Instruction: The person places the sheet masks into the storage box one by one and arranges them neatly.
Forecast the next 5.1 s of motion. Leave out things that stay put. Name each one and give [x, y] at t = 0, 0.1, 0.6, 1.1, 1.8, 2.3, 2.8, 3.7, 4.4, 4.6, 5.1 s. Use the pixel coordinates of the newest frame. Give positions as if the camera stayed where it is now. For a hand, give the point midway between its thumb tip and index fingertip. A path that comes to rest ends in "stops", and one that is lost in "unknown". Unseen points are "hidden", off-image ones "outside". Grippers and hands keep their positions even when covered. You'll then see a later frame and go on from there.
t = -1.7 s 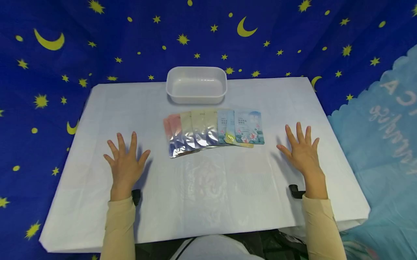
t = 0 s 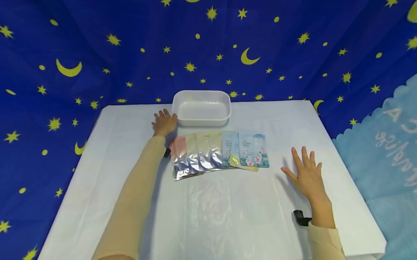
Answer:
white plastic storage box: [201, 108] [199, 108] [177, 113] [148, 122] [120, 143] [120, 152] [122, 153] [133, 164] [137, 166] stops
left hand: [166, 111] [164, 111] [141, 118] [109, 130] [102, 160] [126, 168] [80, 159] [100, 177] [105, 181] stops

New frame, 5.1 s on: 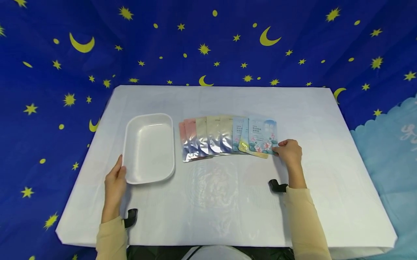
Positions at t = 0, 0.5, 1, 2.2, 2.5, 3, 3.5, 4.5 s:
blue sheet mask with pink flowers: [263, 136] [259, 122] [196, 125] [154, 152] [158, 156] [155, 155] stops
blue and yellow sheet mask: [244, 137] [244, 137] [244, 137] [244, 137] [244, 137] [244, 137] [256, 137] [256, 136]
right hand: [275, 147] [271, 135] [211, 138] [158, 158] [163, 152] [219, 140] [261, 141] [264, 145]

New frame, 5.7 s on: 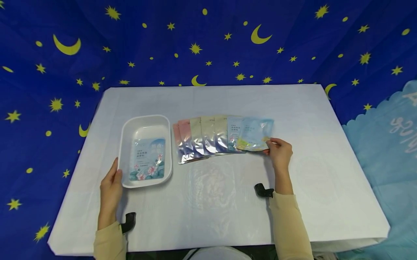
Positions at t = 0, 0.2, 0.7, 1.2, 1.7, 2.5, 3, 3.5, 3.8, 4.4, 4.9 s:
blue and yellow sheet mask: [255, 134] [256, 133] [232, 124] [170, 135] [151, 154] [151, 159] stops
blue sheet mask with pink flowers: [234, 133] [234, 133] [234, 133] [234, 133] [234, 133] [234, 133] [234, 133] [234, 133] [244, 132] stops
right hand: [267, 140] [268, 139] [245, 130] [185, 138] [159, 152] [163, 152] [207, 135] [244, 132] [248, 136] [254, 138] [256, 141]

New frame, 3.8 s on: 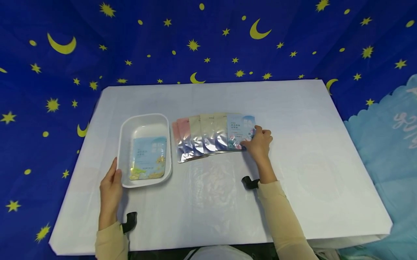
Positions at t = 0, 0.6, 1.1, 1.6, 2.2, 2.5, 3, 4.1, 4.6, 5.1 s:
blue sheet mask with pink flowers: [241, 132] [242, 131] [242, 132] [245, 119] [186, 124] [156, 140] [145, 154] [144, 159] stops
right hand: [248, 134] [254, 136] [256, 139] [258, 130] [202, 133] [172, 146] [155, 159] [204, 133] [237, 138] [239, 143]

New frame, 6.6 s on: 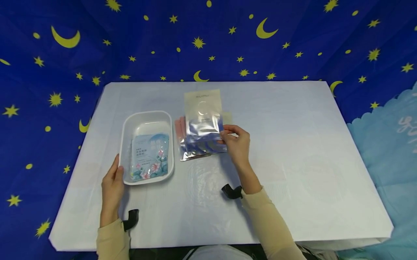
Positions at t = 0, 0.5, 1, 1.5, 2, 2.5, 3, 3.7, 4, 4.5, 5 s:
cream and silver-blue sheet mask: [204, 116] [159, 137] [151, 151] [149, 156] stops
cream and silver-blue sheet mask: [226, 120] [226, 120] [226, 120] [226, 120] [226, 120] [219, 132] [219, 132] [220, 131] [221, 121] [187, 123] [160, 141]
right hand: [219, 131] [176, 145] [165, 152] [181, 146] [227, 130] [232, 140] [233, 144] [234, 142] [234, 137] [204, 137] [176, 149]

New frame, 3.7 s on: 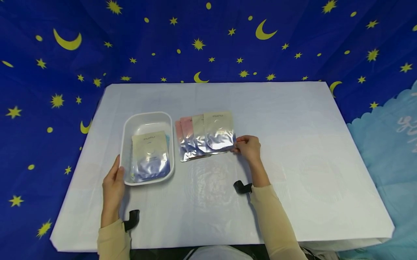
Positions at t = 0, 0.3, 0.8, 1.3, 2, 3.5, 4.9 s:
cream and silver-blue sheet mask: [220, 131] [221, 121] [187, 123] [160, 141] [152, 152] stops
cream and silver-blue sheet mask: [199, 134] [199, 134] [199, 134] [199, 134] [199, 134] [208, 133] [207, 116]
right hand: [234, 143] [234, 137] [204, 137] [176, 149] [169, 151] [221, 145] [219, 135]

